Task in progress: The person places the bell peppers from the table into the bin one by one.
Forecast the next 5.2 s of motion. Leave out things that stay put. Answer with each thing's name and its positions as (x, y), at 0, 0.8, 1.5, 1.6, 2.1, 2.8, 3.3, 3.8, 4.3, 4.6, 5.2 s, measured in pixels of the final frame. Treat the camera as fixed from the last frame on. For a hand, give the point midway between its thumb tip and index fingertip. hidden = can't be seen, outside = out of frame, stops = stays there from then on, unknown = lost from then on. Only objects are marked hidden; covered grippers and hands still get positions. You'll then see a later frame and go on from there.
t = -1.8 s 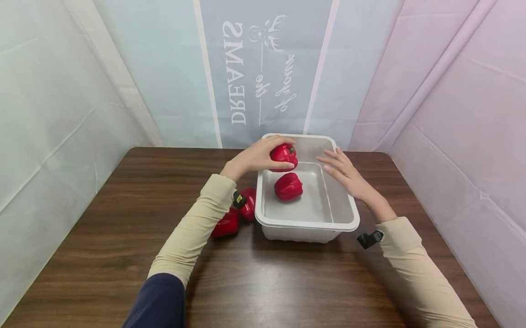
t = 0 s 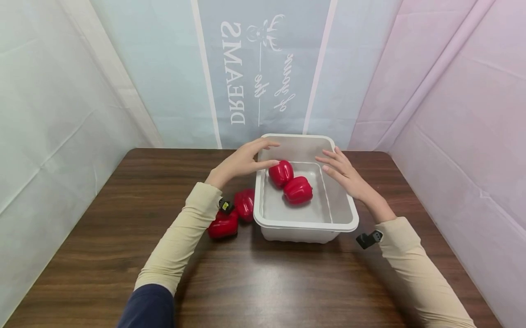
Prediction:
left hand: (282, 155) (279, 156) (274, 157) (274, 158) (272, 159) (270, 160) (268, 159) (266, 160) (263, 162) (262, 164) (260, 166)

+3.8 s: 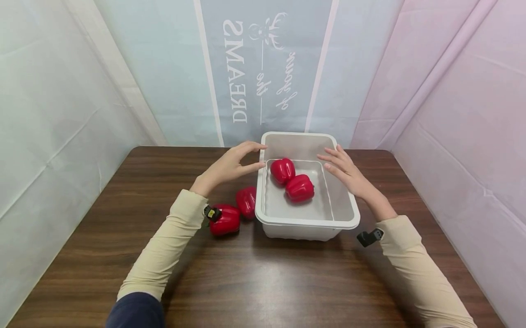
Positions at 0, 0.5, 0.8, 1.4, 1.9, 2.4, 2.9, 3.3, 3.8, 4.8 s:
left hand: (268, 158) (264, 160) (263, 162) (261, 164) (258, 167) (257, 169) (256, 171) (255, 173) (253, 175) (249, 180)

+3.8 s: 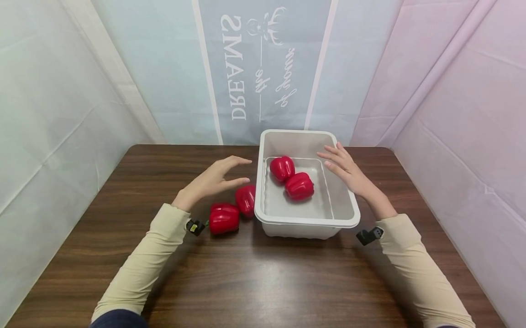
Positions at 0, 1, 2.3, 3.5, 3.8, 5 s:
left hand: (252, 174) (248, 178) (246, 186) (241, 194) (240, 196) (236, 206)

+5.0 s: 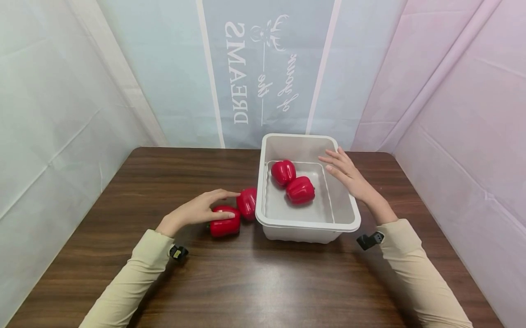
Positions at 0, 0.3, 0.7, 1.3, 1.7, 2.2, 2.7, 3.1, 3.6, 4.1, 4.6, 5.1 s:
left hand: (238, 208) (238, 210) (238, 212) (236, 216) (235, 219) (235, 219) (234, 220) (235, 219) (235, 219) (234, 217) (234, 215) (234, 213)

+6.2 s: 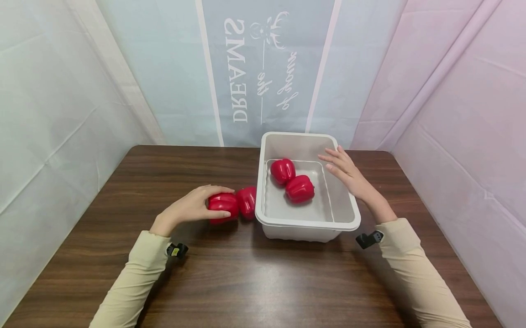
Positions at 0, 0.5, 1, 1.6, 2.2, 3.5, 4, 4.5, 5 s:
red bell pepper: (223, 208) (225, 205) (225, 200) (226, 198) (228, 196) (231, 191) (232, 189) (232, 188) (234, 185)
left hand: (233, 206) (234, 203) (235, 198) (236, 197) (237, 195) (241, 188) (241, 187) stops

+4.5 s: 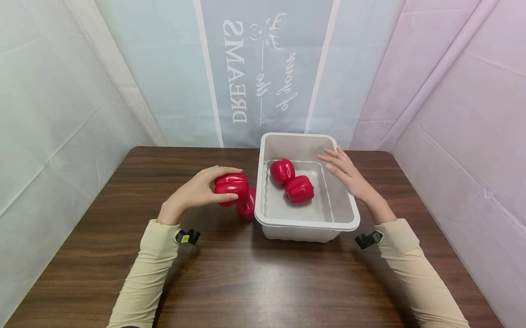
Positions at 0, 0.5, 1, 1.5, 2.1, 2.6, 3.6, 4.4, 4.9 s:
red bell pepper: (232, 189) (233, 186) (235, 184) (236, 183) (237, 180) (238, 178) (241, 175) (246, 171) (249, 171)
left hand: (241, 186) (243, 184) (245, 182) (247, 181) (248, 178) (248, 176) (252, 172) (256, 169) (260, 169)

